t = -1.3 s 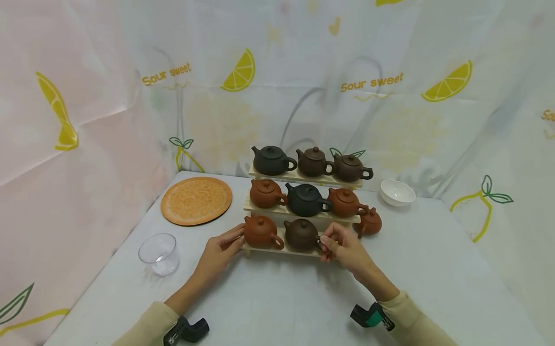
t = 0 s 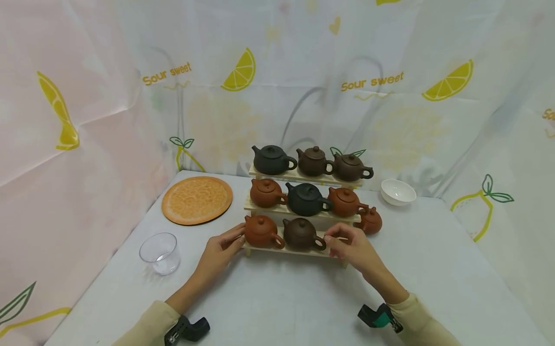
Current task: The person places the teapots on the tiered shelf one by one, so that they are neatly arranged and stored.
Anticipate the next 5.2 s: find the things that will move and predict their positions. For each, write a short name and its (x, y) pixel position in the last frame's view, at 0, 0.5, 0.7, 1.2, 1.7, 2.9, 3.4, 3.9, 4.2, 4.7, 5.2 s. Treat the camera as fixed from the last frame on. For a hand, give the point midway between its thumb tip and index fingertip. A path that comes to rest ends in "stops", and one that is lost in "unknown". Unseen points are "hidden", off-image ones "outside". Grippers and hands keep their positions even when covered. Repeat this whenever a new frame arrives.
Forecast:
right hand: (321, 241) (358, 237) (369, 225) (377, 207) (380, 217) (371, 212) (370, 224) (380, 231) stops

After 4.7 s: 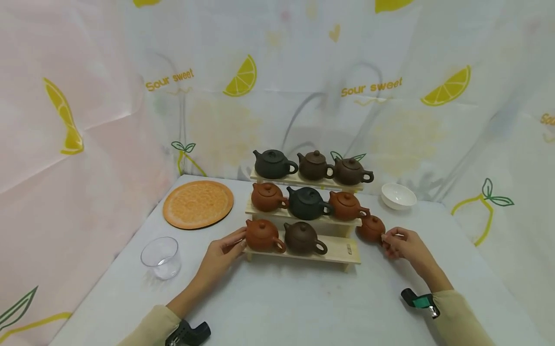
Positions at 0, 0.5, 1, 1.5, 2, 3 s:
reddish-orange round clay teapot: (371, 229) (372, 229) (376, 228) (377, 231) (379, 243) (342, 241)
right hand: (378, 240) (380, 239) (387, 241) (391, 243) (394, 254) (358, 252)

